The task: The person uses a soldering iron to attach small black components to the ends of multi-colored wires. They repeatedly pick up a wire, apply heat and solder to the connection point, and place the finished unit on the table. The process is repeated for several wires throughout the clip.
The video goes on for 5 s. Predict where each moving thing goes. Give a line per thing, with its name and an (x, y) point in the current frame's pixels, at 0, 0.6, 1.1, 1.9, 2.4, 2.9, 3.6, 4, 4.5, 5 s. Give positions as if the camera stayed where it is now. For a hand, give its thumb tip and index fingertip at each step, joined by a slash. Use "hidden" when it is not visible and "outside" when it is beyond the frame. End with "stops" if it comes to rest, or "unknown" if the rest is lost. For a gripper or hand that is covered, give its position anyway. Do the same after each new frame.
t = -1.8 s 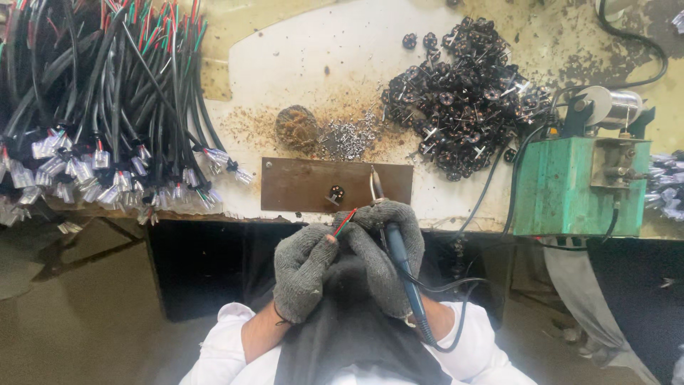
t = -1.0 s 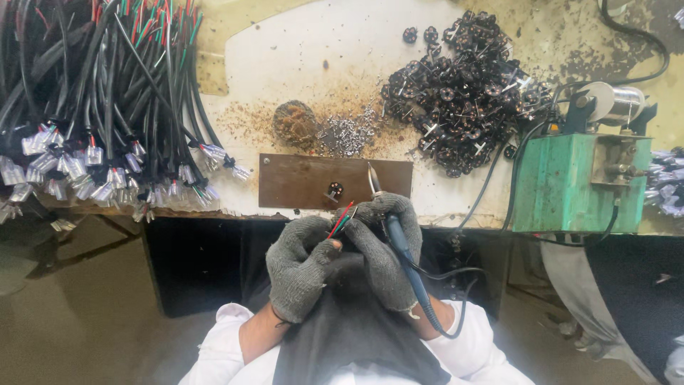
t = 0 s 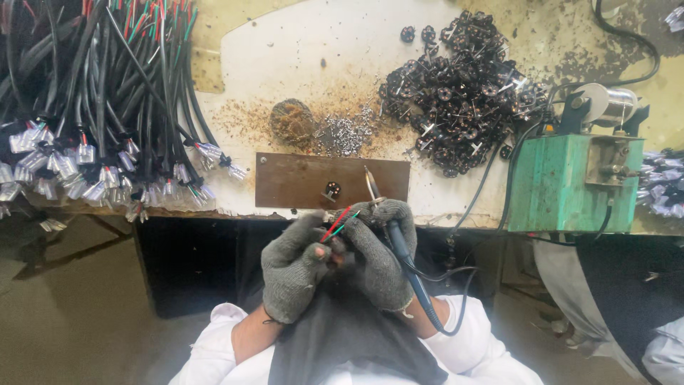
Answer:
blue-handled soldering iron: (395, 237) (410, 244) (411, 233) (400, 237) (394, 218) (393, 219) (382, 210) (368, 219) (358, 222) (360, 215)
black cable with red and green wire ends: (332, 230) (327, 229) (330, 213) (328, 227) (325, 225) (318, 218) (275, 166) (270, 146) (275, 143) (303, 188)
left hand: (325, 251)/(321, 219) (350, 226)/(358, 229) (350, 224)/(358, 230) (333, 228)/(333, 219) (324, 225)/(324, 212) (322, 218)/(322, 208) (284, 165)/(281, 167) (279, 145)/(273, 154) (282, 145)/(275, 153) (308, 188)/(307, 184)
right hand: (354, 226)/(374, 216) (367, 225)/(386, 217) (366, 231)/(392, 206) (357, 226)/(380, 212) (356, 215)/(371, 193) (355, 215)/(370, 192) (351, 193)/(365, 182) (341, 199)/(348, 191) (334, 203)/(339, 194) (331, 202)/(344, 188)

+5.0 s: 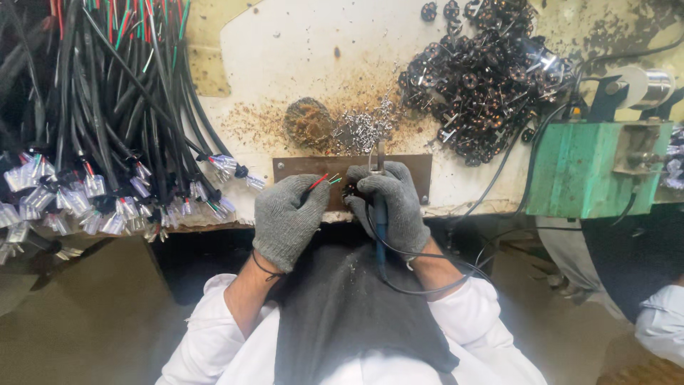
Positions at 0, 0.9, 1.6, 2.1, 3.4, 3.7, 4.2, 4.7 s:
blue-handled soldering iron: (379, 210) (384, 200) (377, 195) (375, 196) (395, 217) (386, 200) (377, 191) (406, 249)
black cable with red and green wire ends: (317, 184) (330, 194) (332, 193) stops
left hand: (324, 185)/(321, 178) (335, 196)/(333, 188) (337, 197)/(334, 190) stops
right hand: (348, 196)/(362, 184) (352, 190)/(368, 176) (347, 194)/(359, 172) (348, 194)/(359, 173) (370, 199)/(370, 188) (364, 186)/(364, 173) (352, 187)/(360, 161) (376, 226)/(373, 211)

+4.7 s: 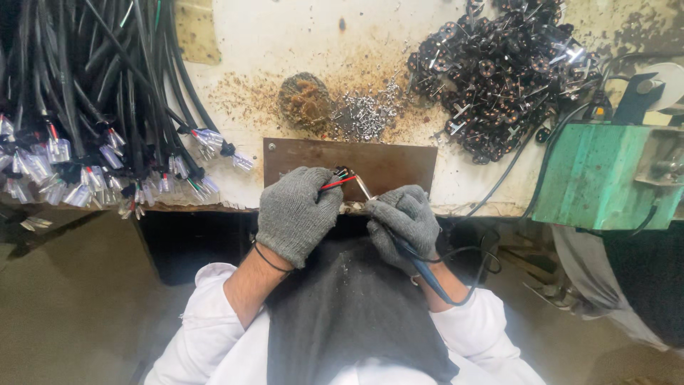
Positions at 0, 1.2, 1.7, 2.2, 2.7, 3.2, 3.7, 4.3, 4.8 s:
blue-handled soldering iron: (402, 246) (398, 250) (400, 246) (398, 243) (395, 244) (397, 238) (399, 238) (394, 150) (398, 155)
black cable with red and green wire ends: (331, 184) (333, 183) (334, 181) (335, 183) (334, 181) (334, 183) (334, 183) (317, 181) (313, 169)
left hand: (337, 187)/(332, 178) (338, 186)/(334, 178) (340, 184)/(335, 179) (340, 186)/(336, 178) (340, 185)/(335, 177) (341, 185)/(335, 178) (340, 185)/(334, 177) (323, 184)/(318, 179) (316, 171)/(313, 170)
right hand: (372, 219)/(370, 203) (367, 224)/(357, 208) (368, 220)/(363, 204) (366, 218)/(360, 202) (365, 218)/(358, 205) (368, 215)/(364, 199) (369, 212)/(368, 194) (362, 133)/(381, 114) (377, 122)/(385, 108)

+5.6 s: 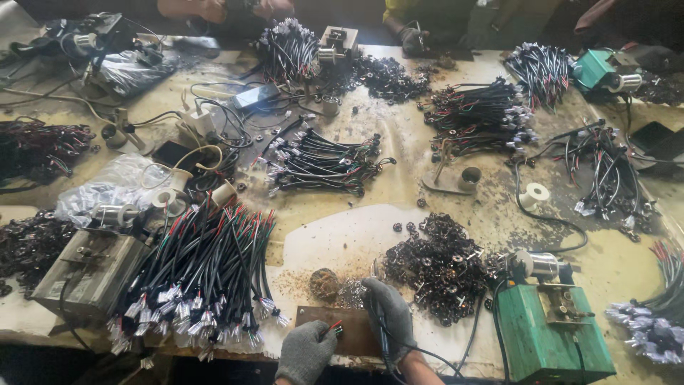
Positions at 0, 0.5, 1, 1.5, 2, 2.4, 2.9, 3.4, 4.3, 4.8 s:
blue-handled soldering iron: (382, 319) (383, 315) (387, 315) (390, 315) (390, 318) (393, 339) (384, 339) (376, 347) (390, 350) (392, 337)
black cable with red and green wire ends: (331, 327) (334, 329) (334, 330) (335, 331) (337, 333) (337, 333) (339, 334) (347, 334) (352, 325) (339, 319)
small round black component: (338, 328) (338, 328) (338, 328) (338, 328) (338, 328) (338, 328) (338, 328) hidden hidden (351, 311)
left hand: (335, 330)/(329, 332) (336, 331)/(331, 332) (336, 333)/(333, 335) (337, 334)/(334, 336) (339, 333)/(336, 336) (339, 335)/(336, 338) (340, 335)/(335, 340) (348, 339)/(342, 343) (346, 339)/(347, 323) (330, 328)/(328, 319)
right hand: (367, 293)/(364, 278) (368, 290)/(367, 276) (369, 290)/(371, 276) (371, 289)/(371, 273) (367, 291)/(372, 277) (378, 323)/(380, 304) (368, 325)/(373, 305) (351, 339)/(356, 319) (355, 333)/(364, 322) (356, 323)/(367, 310)

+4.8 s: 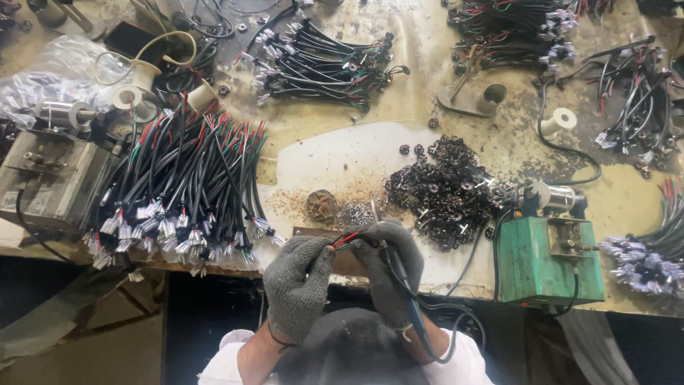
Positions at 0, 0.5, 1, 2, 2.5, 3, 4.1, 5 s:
blue-handled soldering iron: (393, 262) (393, 271) (383, 268) (382, 281) (387, 273) (400, 274) (407, 277) (400, 283)
black cable with red and green wire ends: (339, 243) (337, 253) (339, 253) (340, 268) (335, 262) (345, 255) (360, 260) (353, 268)
small round black component: (352, 235) (348, 245) hidden hidden (344, 268) (353, 259) hidden hidden
left hand: (328, 251)/(327, 242) (330, 259)/(329, 250) (330, 261)/(335, 257) (336, 276)/(338, 267) (332, 269)/(331, 263) (340, 264)/(340, 257) (353, 272)/(350, 256) (347, 276)/(348, 264)
right hand: (356, 247)/(369, 235) (355, 253)/(367, 245) (344, 260)/(356, 245) (345, 267)/(354, 260) (356, 253)/(364, 244) (364, 263)/(379, 241) (368, 267)/(382, 253) (359, 271)/(369, 260)

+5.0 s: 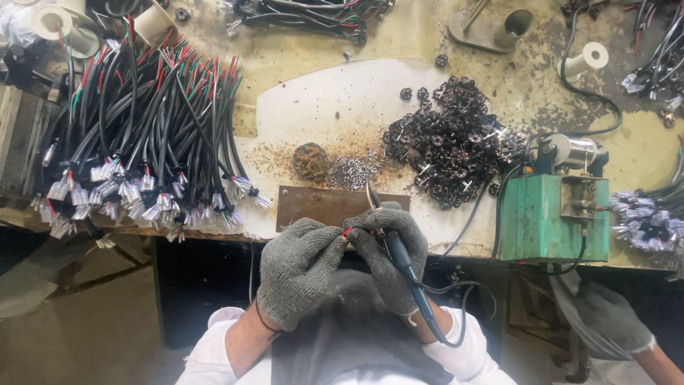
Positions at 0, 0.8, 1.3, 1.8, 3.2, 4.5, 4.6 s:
blue-handled soldering iron: (397, 248) (386, 223) (385, 226) (386, 226) (383, 225) (371, 225) (370, 224)
black cable with red and green wire ends: (345, 233) (305, 188) (310, 188) (317, 196) (342, 214) stops
small round black component: hidden (312, 190) (315, 190) (323, 197) (348, 213) stops
left hand: (340, 242)/(340, 228) (302, 184)/(299, 190) (304, 177)/(299, 183) (309, 189)/(307, 189) (342, 218)/(339, 217) stops
right hand: (352, 235)/(363, 224) (365, 202)/(373, 197) (362, 204)/(369, 197) (360, 210)/(371, 198) (362, 213)/(363, 198) (356, 217)/(356, 198) (358, 214)/(355, 196)

